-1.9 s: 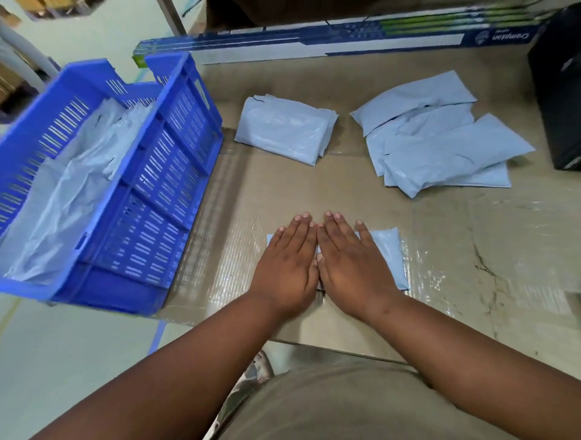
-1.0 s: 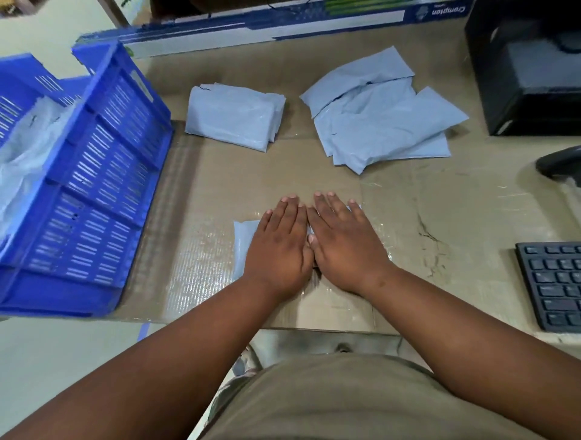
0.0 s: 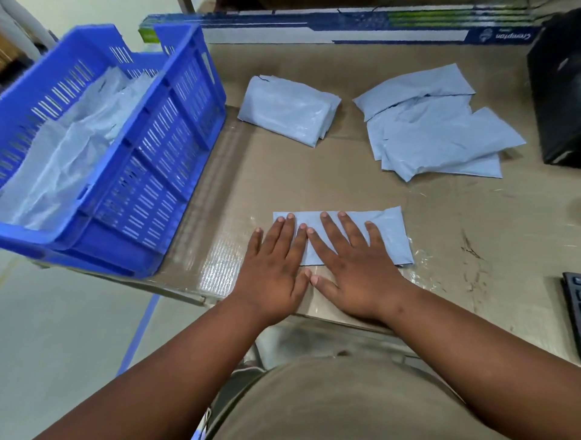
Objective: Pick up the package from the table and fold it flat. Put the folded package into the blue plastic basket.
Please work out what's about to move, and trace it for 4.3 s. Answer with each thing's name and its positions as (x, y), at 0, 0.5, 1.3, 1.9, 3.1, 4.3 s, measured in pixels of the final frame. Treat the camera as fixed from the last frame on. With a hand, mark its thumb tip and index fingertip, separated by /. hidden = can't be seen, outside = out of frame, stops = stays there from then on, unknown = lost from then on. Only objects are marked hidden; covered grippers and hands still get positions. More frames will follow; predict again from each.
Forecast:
pale blue plastic mailer package: (341, 239) (351, 236) (350, 239) (348, 237) (342, 237) (151, 124)
left hand: (304, 268)/(298, 227) (321, 271)/(316, 229) (351, 273)/(353, 231) (326, 253)/(321, 220) (305, 254)/(288, 217) (125, 123)/(89, 126)
right hand: (311, 274)/(312, 228) (342, 267)/(345, 221) (358, 266)/(363, 221) (347, 254)/(355, 216) (385, 248)/(398, 211) (158, 79)/(183, 75)

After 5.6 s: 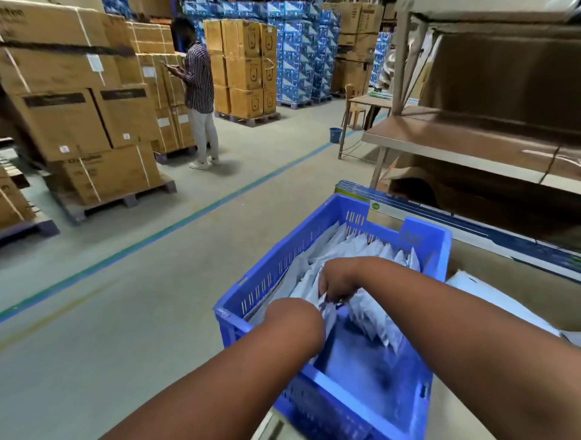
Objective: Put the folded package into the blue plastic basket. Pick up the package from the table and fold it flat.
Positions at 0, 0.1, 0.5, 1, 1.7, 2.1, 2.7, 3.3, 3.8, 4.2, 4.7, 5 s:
pale blue plastic mailer package: (320, 308) (322, 306) (329, 317) hidden hidden hidden hidden hidden hidden hidden hidden hidden
pale blue plastic mailer package: (499, 304) (499, 304) (499, 304) (499, 304) (499, 304) (506, 315) (528, 374) outside outside outside outside outside
left hand: (304, 339)/(303, 327) (304, 341)/(302, 326) (323, 360)/(303, 334) (456, 321)/(447, 300) (550, 399)/(547, 373) (487, 343)/(508, 306) (533, 400)/(532, 365) outside outside outside outside outside
right hand: (337, 297)/(326, 301) (338, 297)/(329, 301) (341, 292)/(332, 288) (445, 283)/(430, 274) outside (527, 360)/(523, 320) (572, 418)/(554, 373) outside outside outside outside outside

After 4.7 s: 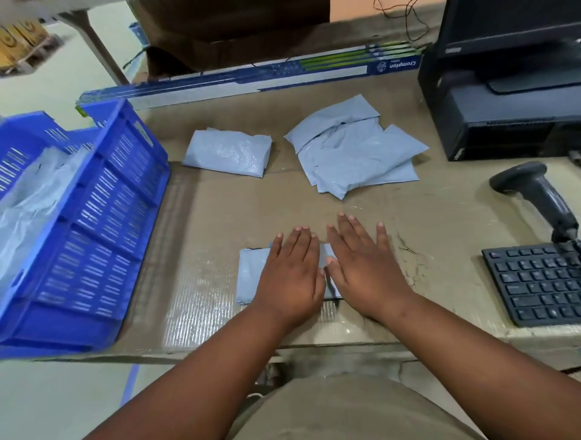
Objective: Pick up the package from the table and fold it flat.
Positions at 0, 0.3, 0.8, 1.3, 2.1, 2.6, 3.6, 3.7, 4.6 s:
left hand: (319, 267)/(313, 237) (287, 271)/(278, 244) (286, 269)/(276, 242) (270, 309)/(260, 266) (283, 306)/(274, 262) (315, 301)/(304, 259) (303, 302)/(289, 261) (301, 303)/(289, 259) (300, 299)/(286, 256)
right hand: (332, 258)/(332, 228) (299, 272)/(299, 245) (296, 268)/(292, 241) (273, 308)/(272, 264) (287, 303)/(286, 260) (315, 300)/(315, 254) (304, 311)/(303, 259) (305, 308)/(302, 258) (304, 299)/(304, 256)

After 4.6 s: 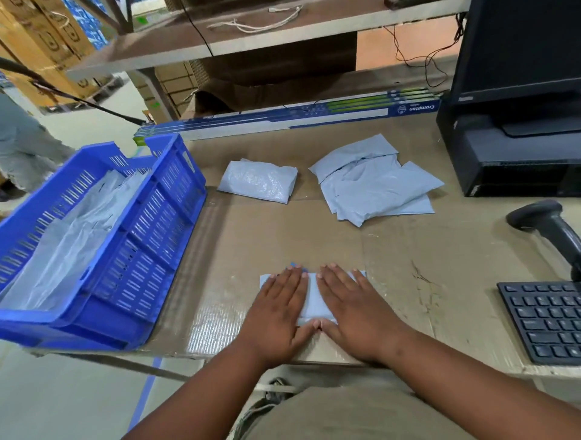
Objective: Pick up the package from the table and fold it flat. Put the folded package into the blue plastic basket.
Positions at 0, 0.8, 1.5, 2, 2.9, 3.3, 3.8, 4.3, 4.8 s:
pale blue plastic mailer package: (314, 298) (268, 263) (42, 226) (92, 269) (66, 253) hidden hidden hidden hidden
pale blue plastic mailer package: (258, 181) (258, 181) (258, 181) (258, 181) (258, 181) (258, 181) (258, 181) (258, 183) (272, 220)
left hand: (315, 317)/(304, 276) (248, 262)/(241, 257) (13, 230)/(0, 229) (70, 297)/(48, 294) (72, 258)/(53, 243) (149, 184)/(136, 177) (256, 200)/(252, 183) (257, 203)/(262, 174) (268, 225)/(276, 204)
right hand: (319, 317)/(321, 277) (296, 247)/(293, 240) (65, 181)/(65, 186) (109, 251)/(106, 258) (76, 228)/(84, 227) (147, 174)/(152, 173) (268, 186)/(268, 178) (273, 199)/(269, 182) (308, 221)/(287, 205)

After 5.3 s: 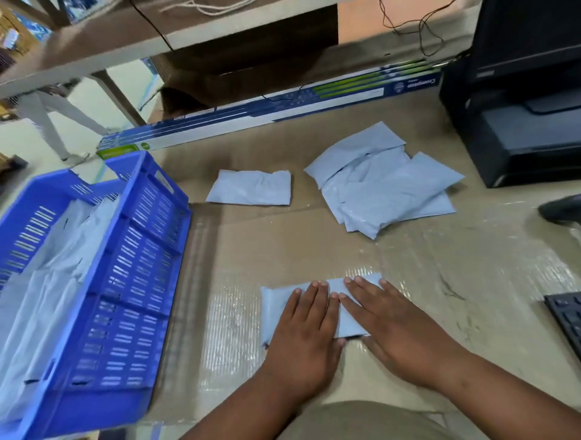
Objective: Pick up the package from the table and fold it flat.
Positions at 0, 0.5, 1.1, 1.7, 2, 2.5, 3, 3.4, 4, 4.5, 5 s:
pale blue plastic mailer package: (322, 309) (342, 330) (336, 328) (336, 327) (331, 325) (331, 326) (334, 325) (328, 312) (330, 316) stops
left hand: (338, 333)/(331, 296) (350, 330)/(346, 286) (369, 321)/(359, 286) (357, 325)/(348, 287) (334, 325)/(323, 291) (333, 322)/(323, 286) (306, 327)/(295, 294) (295, 325)/(282, 295) (302, 340)/(285, 301) (319, 361)/(302, 314) (338, 353)/(321, 305)
right hand: (367, 332)/(347, 294) (388, 317)/(384, 277) (378, 319)/(371, 282) (377, 318)/(371, 280) (345, 327)/(338, 292) (344, 324)/(337, 287) (325, 331)/(320, 293) (307, 325)/(296, 293) (311, 343)/(302, 300) (325, 365)/(315, 309) (344, 356)/(333, 300)

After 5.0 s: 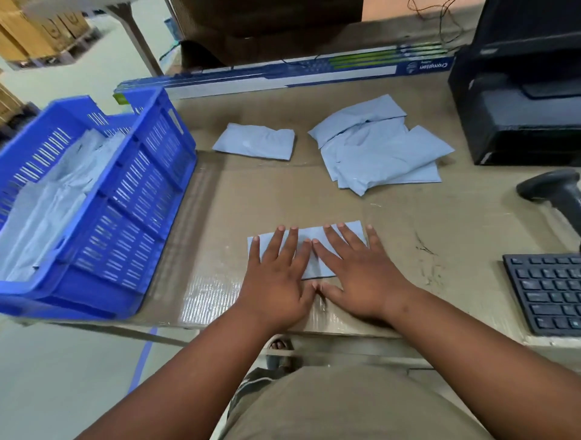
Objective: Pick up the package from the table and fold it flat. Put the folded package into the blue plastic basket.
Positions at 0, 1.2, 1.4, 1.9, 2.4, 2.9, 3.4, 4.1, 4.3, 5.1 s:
pale blue plastic mailer package: (308, 252) (308, 253) (310, 252) (311, 252) (306, 253) (311, 268) (209, 222) (32, 222) (63, 225) (73, 231)
left hand: (313, 281)/(304, 242) (303, 264)/(297, 236) (278, 262)/(266, 236) (301, 265)/(299, 238) (281, 258)/(267, 236) (276, 263)/(267, 250) (171, 224)/(150, 221) outside (15, 246)/outside (41, 276)/(40, 270)
right hand: (317, 283)/(315, 238) (318, 265)/(321, 232) (347, 258)/(348, 222) (310, 266)/(304, 233) (335, 255)/(341, 222) (333, 261)/(336, 229) (222, 193)/(236, 185) (72, 179)/(67, 173) (100, 197)/(93, 198) (89, 204)/(84, 204)

